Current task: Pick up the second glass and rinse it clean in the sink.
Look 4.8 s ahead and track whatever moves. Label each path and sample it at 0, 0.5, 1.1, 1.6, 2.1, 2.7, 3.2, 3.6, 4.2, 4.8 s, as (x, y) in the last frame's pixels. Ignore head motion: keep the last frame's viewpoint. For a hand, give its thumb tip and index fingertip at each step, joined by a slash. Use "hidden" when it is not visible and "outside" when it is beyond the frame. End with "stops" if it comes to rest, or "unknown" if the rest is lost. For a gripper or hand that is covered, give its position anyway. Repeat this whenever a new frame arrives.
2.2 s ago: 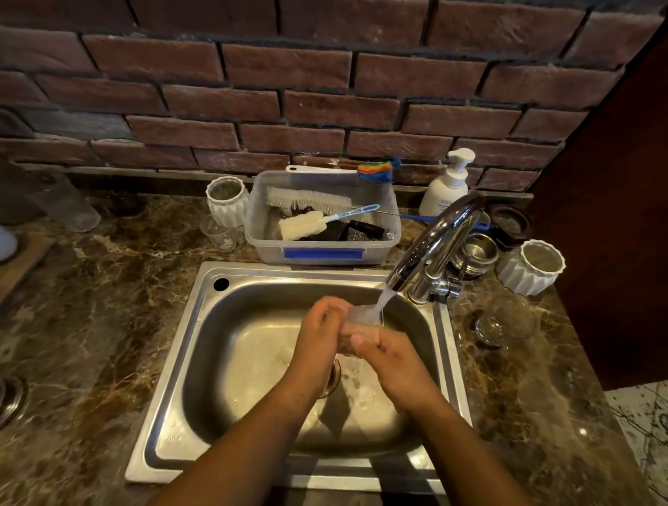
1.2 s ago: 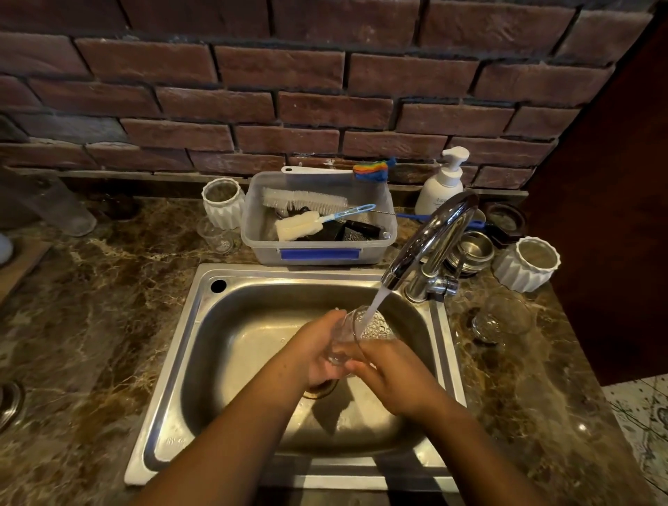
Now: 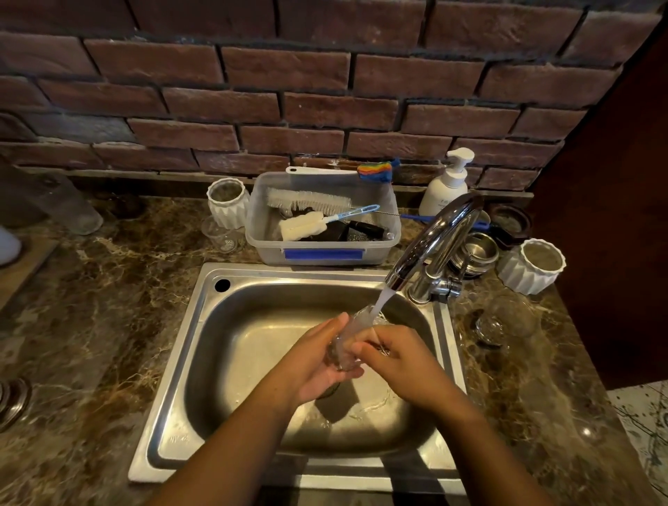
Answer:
clear faceted drinking glass: (357, 338) (358, 336) (365, 329) (366, 336) (367, 337) (361, 343) (357, 352) (341, 397) (332, 503) outside
left hand: (349, 317)/(363, 323) (341, 319)/(369, 328) (345, 317)/(360, 306) (340, 310)/(355, 311) (345, 316)/(357, 318) (338, 315)/(351, 317) (330, 309)/(352, 313) (330, 339)/(356, 353) (326, 378)/(343, 397) (356, 394)/(373, 406)
right hand: (353, 343)/(343, 351) (351, 314)/(373, 286) (347, 337)/(370, 299) (345, 358)/(370, 308) (345, 360)/(368, 311) (342, 365)/(364, 311) (340, 357)/(358, 319) (338, 358)/(337, 359) (338, 391)/(324, 425) (357, 417)/(360, 411)

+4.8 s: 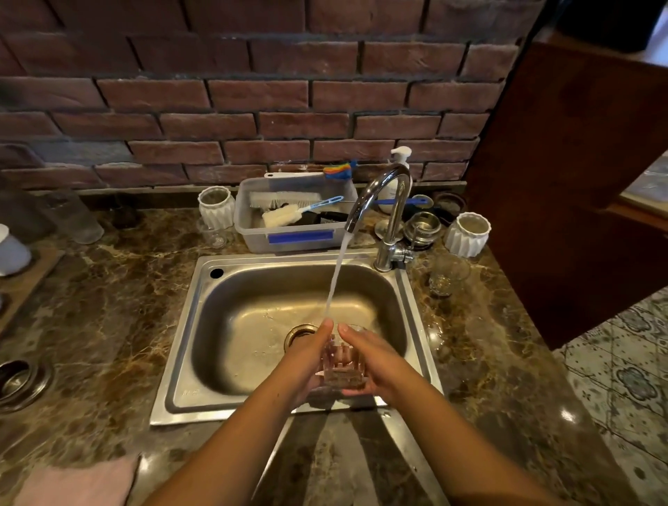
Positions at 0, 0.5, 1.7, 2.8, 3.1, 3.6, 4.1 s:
clear faceted drinking glass: (343, 360) (442, 345) (466, 313) (461, 318) stops
left hand: (331, 319)/(347, 334) (410, 358)/(407, 357) (412, 382)/(393, 364) (377, 412)/(349, 409) (383, 396)/(356, 388) (381, 398)/(356, 399) (381, 392)/(359, 390)
right hand: (332, 327)/(337, 339) (428, 342)/(445, 321) (450, 319)/(481, 296) (414, 228)/(424, 215) (404, 244)/(414, 232) stops

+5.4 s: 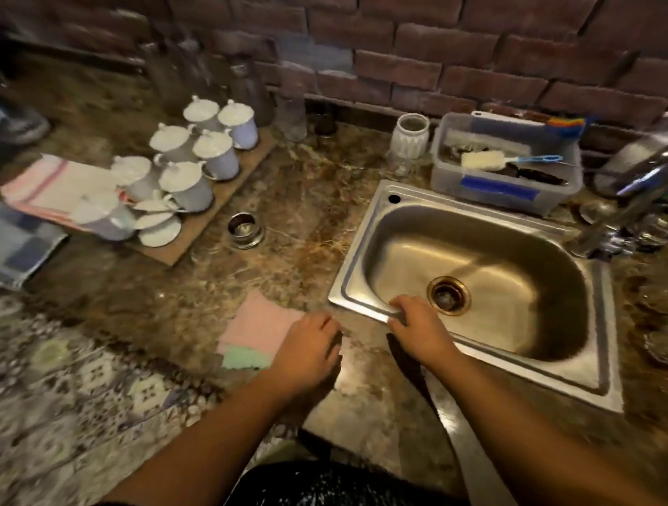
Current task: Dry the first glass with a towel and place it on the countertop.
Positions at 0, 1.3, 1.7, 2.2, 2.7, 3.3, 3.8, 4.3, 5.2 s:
clear faceted drinking glass: (658, 344) (658, 344) (658, 344) (658, 344) (658, 344) (658, 344) outside outside outside
pink and green towel: (261, 330) (293, 341) (352, 323) (571, 377) outside outside outside outside outside
left hand: (339, 347)/(336, 332) (273, 336)/(272, 303) (326, 322)/(340, 286) outside outside outside outside outside outside
right hand: (389, 321)/(390, 305) (288, 328)/(289, 322) (322, 314)/(318, 301) outside/(629, 314) outside outside unknown

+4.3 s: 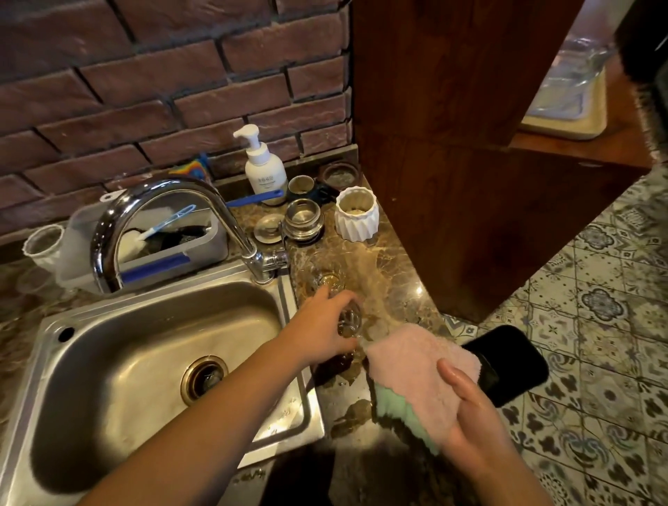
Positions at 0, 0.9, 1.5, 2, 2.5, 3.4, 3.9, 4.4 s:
clear faceted drinking glass: (341, 318) (310, 443) (188, 492) outside outside outside outside outside
pink and green towel: (417, 381) (346, 469) outside outside outside outside outside outside
left hand: (361, 343)/(362, 298) outside/(335, 420) outside/(142, 481) outside outside outside outside/(42, 483) outside
right hand: (436, 367)/(419, 360) (331, 372)/(263, 417) (176, 457)/(171, 429) outside outside/(101, 491) outside outside outside

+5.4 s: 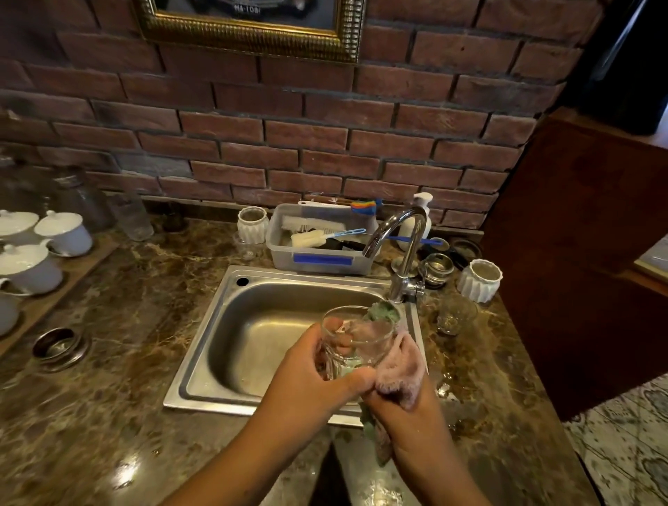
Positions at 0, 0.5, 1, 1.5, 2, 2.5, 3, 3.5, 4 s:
clear faceted drinking glass: (355, 344) (343, 377) (330, 377) (337, 383) (348, 445) (350, 382) (332, 404) (332, 409) (347, 398)
pink and green towel: (397, 367) (414, 307) (345, 356) (356, 384) (351, 425) (362, 389) (339, 393) (337, 396) (345, 390)
left hand: (378, 377)/(359, 334) (352, 418)/(339, 348) (346, 412)/(341, 346) (348, 407)/(356, 348) (348, 451)/(385, 414) (329, 424)/(347, 355) (343, 420)/(362, 391) (352, 425)/(359, 373) (370, 431)/(362, 364)
right hand: (346, 391)/(380, 329) (400, 333)/(391, 316) (340, 378)/(322, 367) (332, 345)/(314, 372) (327, 366)/(361, 420) (353, 322)/(324, 347) (334, 322)/(324, 388) (330, 334)/(325, 398) (348, 334)/(324, 384)

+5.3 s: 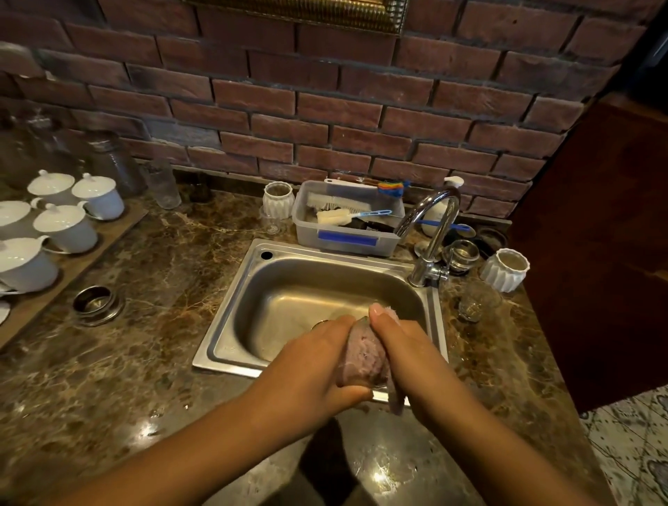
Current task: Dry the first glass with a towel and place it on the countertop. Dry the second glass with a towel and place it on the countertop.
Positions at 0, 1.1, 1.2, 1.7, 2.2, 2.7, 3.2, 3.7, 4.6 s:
clear faceted drinking glass: (363, 357) (174, 386) (160, 394) (115, 386) (119, 377) (121, 383) (131, 382) (131, 382) hidden
pink and green towel: (371, 353) (216, 370) (201, 374) (138, 366) (150, 362) (167, 377) (272, 430) (447, 437) (498, 375)
left hand: (378, 389)/(370, 319) (179, 424)/(169, 360) (164, 432)/(155, 368) (118, 418)/(117, 362) (120, 407)/(119, 356) (127, 408)/(102, 361) (247, 403)/(232, 382) (447, 394)/(425, 384) (477, 332)/(480, 322)
right hand: (369, 301)/(348, 340) (202, 384)/(200, 359) (185, 395)/(179, 370) (117, 387)/(119, 365) (139, 388)/(137, 359) (161, 389)/(174, 365) (268, 435)/(259, 411) (484, 420)/(419, 399) (510, 373)/(489, 366)

